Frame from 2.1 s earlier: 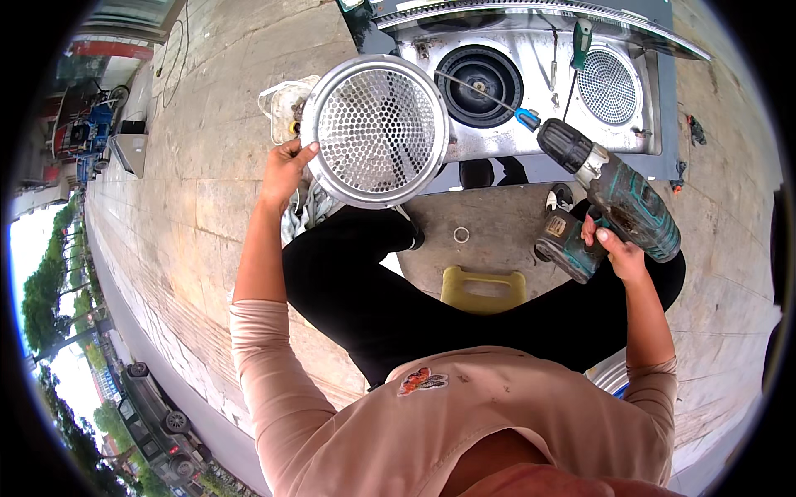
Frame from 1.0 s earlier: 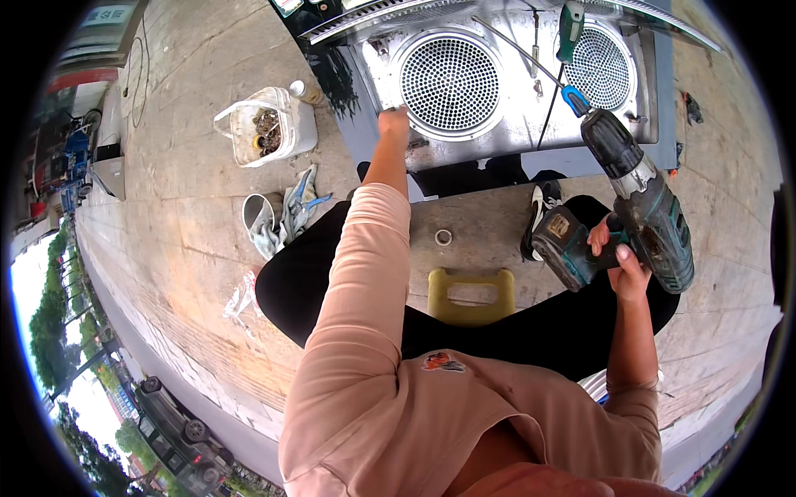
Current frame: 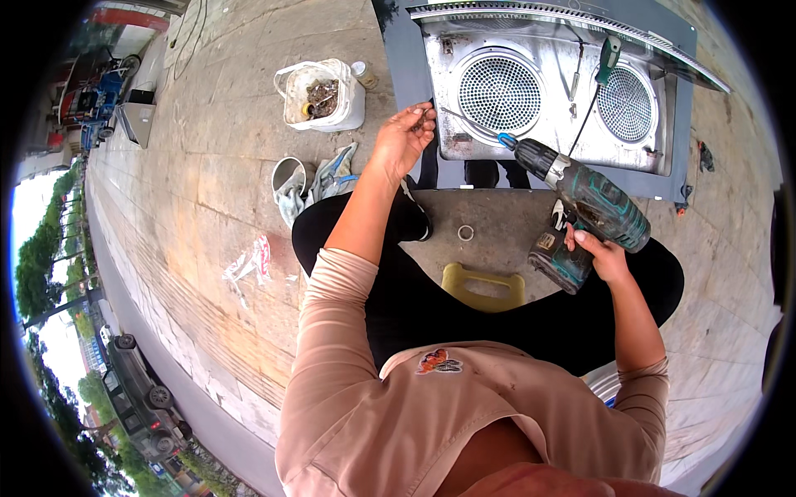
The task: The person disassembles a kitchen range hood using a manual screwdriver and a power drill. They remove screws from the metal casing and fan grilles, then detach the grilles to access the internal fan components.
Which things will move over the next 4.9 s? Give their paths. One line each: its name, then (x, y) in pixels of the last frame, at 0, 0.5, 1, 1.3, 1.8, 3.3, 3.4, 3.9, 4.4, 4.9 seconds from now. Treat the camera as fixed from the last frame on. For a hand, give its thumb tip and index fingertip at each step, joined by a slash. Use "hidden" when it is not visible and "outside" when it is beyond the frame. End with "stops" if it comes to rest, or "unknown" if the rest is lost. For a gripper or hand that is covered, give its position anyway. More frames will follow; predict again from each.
round perforated metal fan grille: (499, 94) (499, 94) (499, 94) (499, 94) (499, 94) (515, 97) (513, 97) (502, 88) stops
teal and black cordless drill: (590, 199) (583, 195) (581, 195) (580, 197) (584, 199) (586, 97) (583, 92) (568, 80) (554, 70) (548, 66)
small metal screw: (432, 106) (430, 113) (433, 112) (435, 110) (446, 106) (492, 40) (493, 36) (480, 33) hidden hidden
left hand: (419, 109)/(427, 108) (416, 106)/(424, 102) (424, 105)/(431, 105) (428, 107)/(435, 106) (415, 97)/(434, 102) (476, 93)/(472, 100) (473, 90)/(472, 96) (457, 96)/(461, 101) stops
right hand: (576, 233)/(571, 228) (569, 232)/(564, 229) (566, 230)/(563, 228) (562, 231)/(561, 223) (563, 228)/(559, 222) (572, 122)/(574, 128) (570, 115)/(571, 123) (554, 102)/(555, 108) (539, 90)/(543, 93) (533, 86)/(538, 88)

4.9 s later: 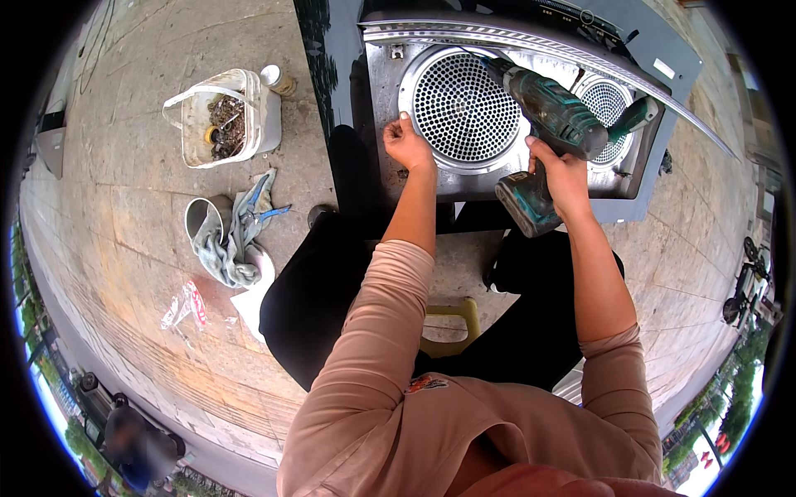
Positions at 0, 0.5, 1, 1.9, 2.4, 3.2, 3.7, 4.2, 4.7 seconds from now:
teal and black cordless drill: (553, 114) (545, 107) (541, 108) (539, 107) (543, 105) (529, 100) (526, 99) (537, 93) (563, 122)
left hand: (403, 112)/(406, 124) (404, 115)/(404, 126) (407, 119)/(407, 131) (401, 115)/(400, 125) (399, 110)/(399, 122) (404, 117)/(390, 118) (426, 136)/(396, 109) (420, 139)/(397, 109) (426, 128)/(408, 115)
right hand: (529, 141)/(533, 142) (525, 136)/(533, 130) (521, 137)/(532, 126) (524, 137)/(532, 128) (524, 135)/(533, 127) (524, 133)/(531, 123) (526, 132)/(534, 123) (534, 125)/(538, 111) (544, 154)/(551, 153)

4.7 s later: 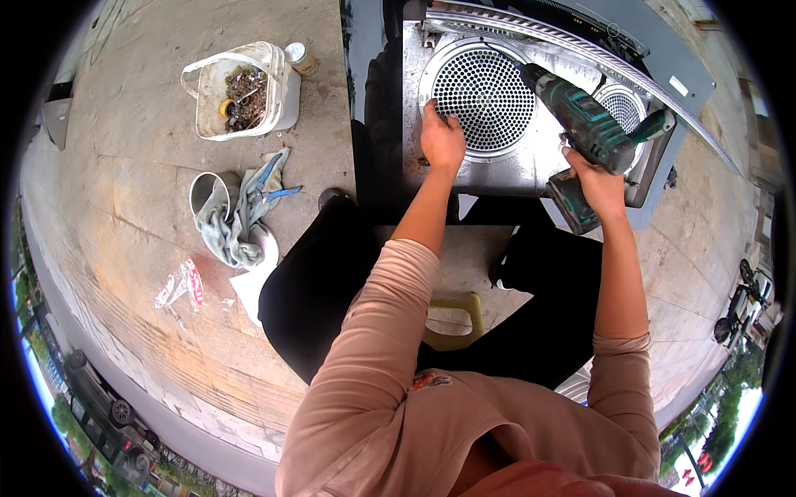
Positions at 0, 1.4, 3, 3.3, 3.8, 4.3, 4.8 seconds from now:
teal and black cordless drill: (586, 123) (582, 205) (566, 145) (565, 143) (540, 131) (527, 126) (508, 92)
small metal screw: hidden (438, 116) (434, 74) (434, 73) (420, 75) (413, 76) hidden
left hand: (448, 119)/(431, 105) (433, 112)/(434, 112) (453, 139)/(429, 111) (448, 134)/(415, 105) unknown
right hand: (566, 152)/(572, 151) (564, 240)/(562, 225) (545, 179)/(544, 168) (542, 177)/(541, 169) (523, 167)/(528, 157) (511, 158)/(518, 158) (512, 129)/(519, 112)

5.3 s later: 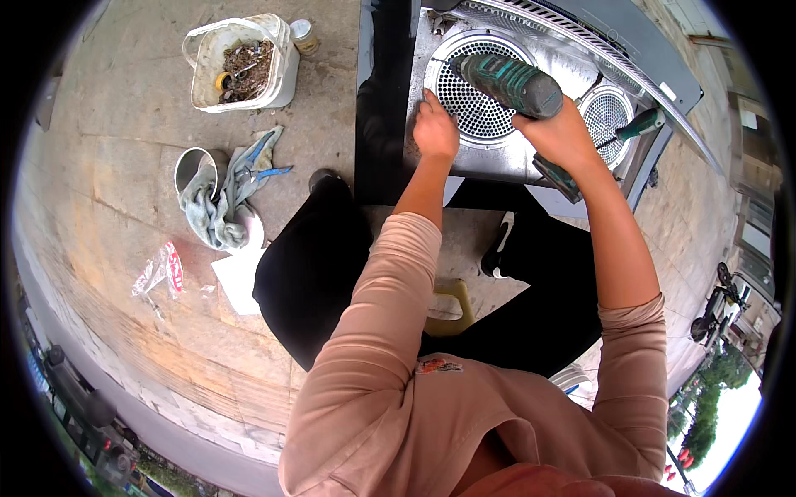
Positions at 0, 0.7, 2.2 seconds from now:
teal and black cordless drill: (514, 86) (571, 240) (551, 244)
small metal screw: hidden (460, 148) (485, 151)
left hand: (453, 116)/(426, 91) (452, 149)/(460, 151) (483, 151)/(486, 155)
right hand: (522, 117)/(528, 108) (553, 262)/(551, 253) (542, 266)/(546, 255)

